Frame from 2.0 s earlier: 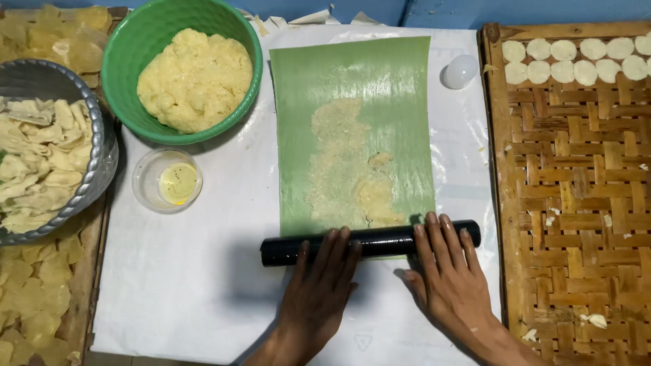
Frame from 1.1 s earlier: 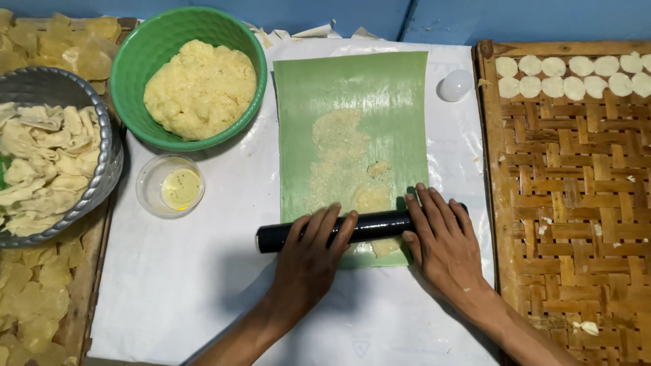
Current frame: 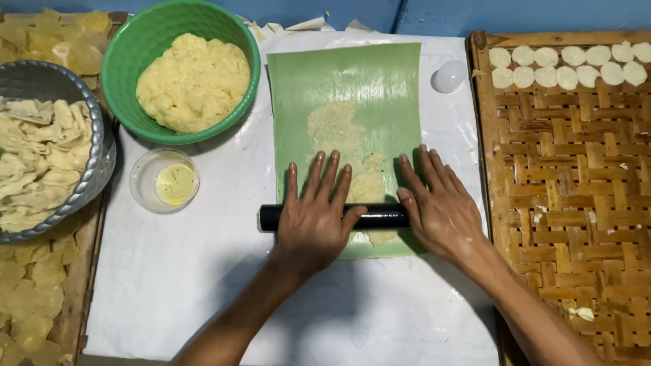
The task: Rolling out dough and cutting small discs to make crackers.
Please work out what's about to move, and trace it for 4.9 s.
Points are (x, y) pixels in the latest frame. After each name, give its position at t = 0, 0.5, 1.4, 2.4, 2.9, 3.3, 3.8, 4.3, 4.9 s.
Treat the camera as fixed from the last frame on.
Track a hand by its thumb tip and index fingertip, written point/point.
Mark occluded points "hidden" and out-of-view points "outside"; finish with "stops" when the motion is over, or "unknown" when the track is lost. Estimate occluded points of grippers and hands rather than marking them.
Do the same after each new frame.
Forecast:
black rolling pin: (364, 218) (362, 241) (360, 227) (358, 169) (360, 180) (361, 187) (362, 169) (359, 178) (361, 189)
left hand: (370, 209)/(349, 167) (348, 252)/(350, 219) (361, 261)/(354, 215) (363, 128)/(336, 88) (361, 167)/(341, 127) (364, 184)/(341, 142) (361, 143)/(339, 106) (356, 185)/(336, 141) (352, 176)/(334, 130)
right hand: (397, 192)/(400, 159) (401, 248)/(410, 202) (394, 236)/(405, 191) (389, 111)/(400, 78) (380, 178)/(384, 136) (376, 192)/(385, 147) (379, 152)/(388, 114) (374, 182)/(378, 140) (399, 166)/(402, 127)

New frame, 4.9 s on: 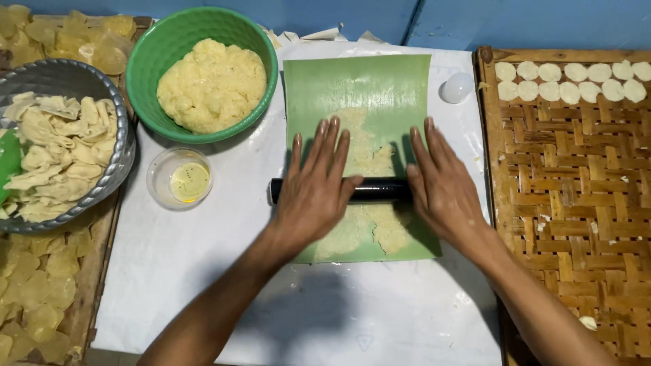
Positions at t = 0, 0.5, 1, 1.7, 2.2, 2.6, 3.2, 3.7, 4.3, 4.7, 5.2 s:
black rolling pin: (371, 190) (370, 210) (371, 193) (368, 191) (370, 152) (366, 154) (360, 146) (364, 204) (367, 209) (370, 183) (373, 190)
left hand: (364, 177)/(347, 132) (364, 210)/(341, 164) (363, 174)/(341, 133) (347, 205)/(341, 177) (334, 184)/(326, 157) (330, 188)/(321, 160) (324, 184)/(313, 157) (351, 219)/(346, 189) (351, 222)/(335, 178) (357, 167)/(336, 127) (345, 149)/(325, 113)
right hand: (409, 169)/(413, 131) (398, 204)/(407, 162) (396, 176)/(405, 137) (416, 261)/(400, 240) (395, 231)/(395, 229) (418, 263)/(408, 250) (370, 190)/(366, 177) (387, 188)/(383, 161) (389, 208)/(399, 166) (387, 157)/(404, 119) (399, 142)/(413, 109)

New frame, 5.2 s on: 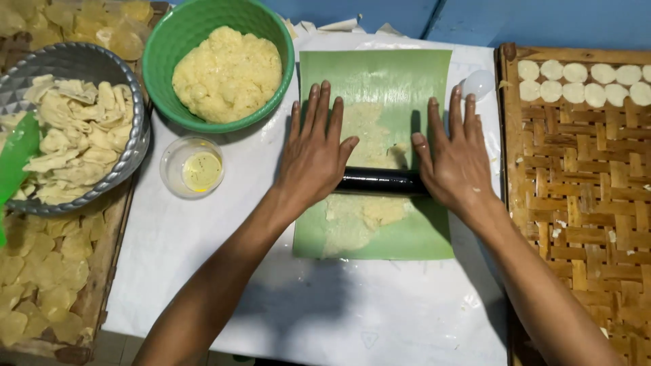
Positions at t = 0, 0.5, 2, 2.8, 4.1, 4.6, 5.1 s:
black rolling pin: (384, 182) (388, 210) (393, 239) (385, 243) (382, 214) (380, 176) (373, 217)
left hand: (359, 139)/(340, 101) (362, 225)/(343, 181) (358, 274)/(347, 234) (321, 260)/(346, 230) (356, 192)/(336, 158) (345, 206)/(334, 177) (355, 244)/(340, 209)
right hand: (414, 134)/(430, 101) (417, 208)/(431, 167) (424, 268)/(430, 228) (419, 242)/(422, 207) (406, 228)/(406, 204) (396, 238)/(398, 235) (415, 229)/(403, 210)

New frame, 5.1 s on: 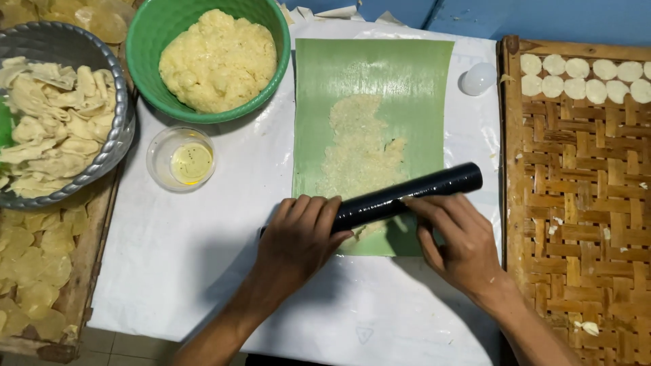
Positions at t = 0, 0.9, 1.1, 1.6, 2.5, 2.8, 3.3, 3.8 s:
black rolling pin: (372, 207) (372, 215) (370, 185) (380, 217) (383, 230) (382, 212) (383, 216) (382, 224)
left hand: (354, 235)/(338, 199) (350, 227)/(335, 184) (344, 164)/(319, 123) (358, 241)/(341, 199) (347, 246)/(342, 212) (336, 221)/(346, 190) (358, 207)/(347, 168) (349, 222)/(341, 180)
right hand: (416, 220)/(404, 201) (392, 200)/(398, 155) (386, 135)/(402, 91) (404, 217)/(412, 171) (410, 239)/(423, 194) (424, 228)/(440, 178) (410, 197)/(417, 157) (411, 218)/(427, 170)

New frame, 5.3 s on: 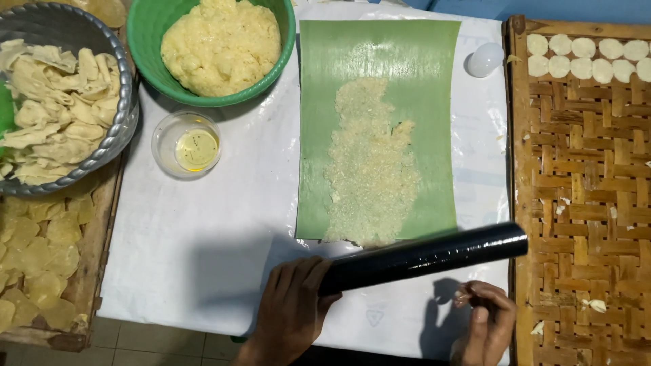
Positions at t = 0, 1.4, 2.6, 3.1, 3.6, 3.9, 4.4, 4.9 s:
black rolling pin: (402, 261) (328, 162) (331, 161) (324, 154) (323, 159) (320, 158) (330, 157) (381, 172)
left hand: (339, 291)/(328, 263) (308, 252)/(292, 229) (309, 245)/(290, 221) (304, 235)/(285, 213) (305, 231)/(287, 215) (306, 231)/(286, 215) (310, 233)/(290, 215) (350, 210)/(342, 172)
right hand: (482, 310)/(480, 291) (376, 261)/(374, 252) (429, 219)/(407, 183) (407, 132)/(415, 96) (412, 116)/(419, 109) (429, 141)/(425, 128) (409, 168)/(415, 160) (405, 210)/(397, 188)

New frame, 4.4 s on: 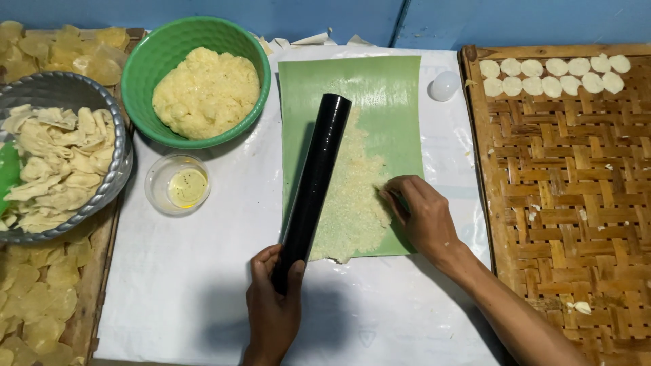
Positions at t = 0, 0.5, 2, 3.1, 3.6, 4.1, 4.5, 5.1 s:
black rolling pin: (310, 191) (356, 201) (349, 204) (349, 202) (351, 213) (359, 228) (349, 212) (349, 207)
left hand: (297, 264)/(278, 249) (331, 239)/(320, 204) (335, 227)/(332, 193) (330, 223)/(327, 193) (329, 234)/(331, 203) (350, 263)/(333, 219) (303, 238)/(327, 198) (340, 223)/(308, 182)
right hand: (384, 194)/(389, 187) (384, 234)/(374, 214) (364, 162)/(369, 119) (374, 168)/(373, 126) (372, 176)/(366, 139) (383, 195)/(381, 152) (377, 168)/(381, 123) (371, 180)/(362, 143)

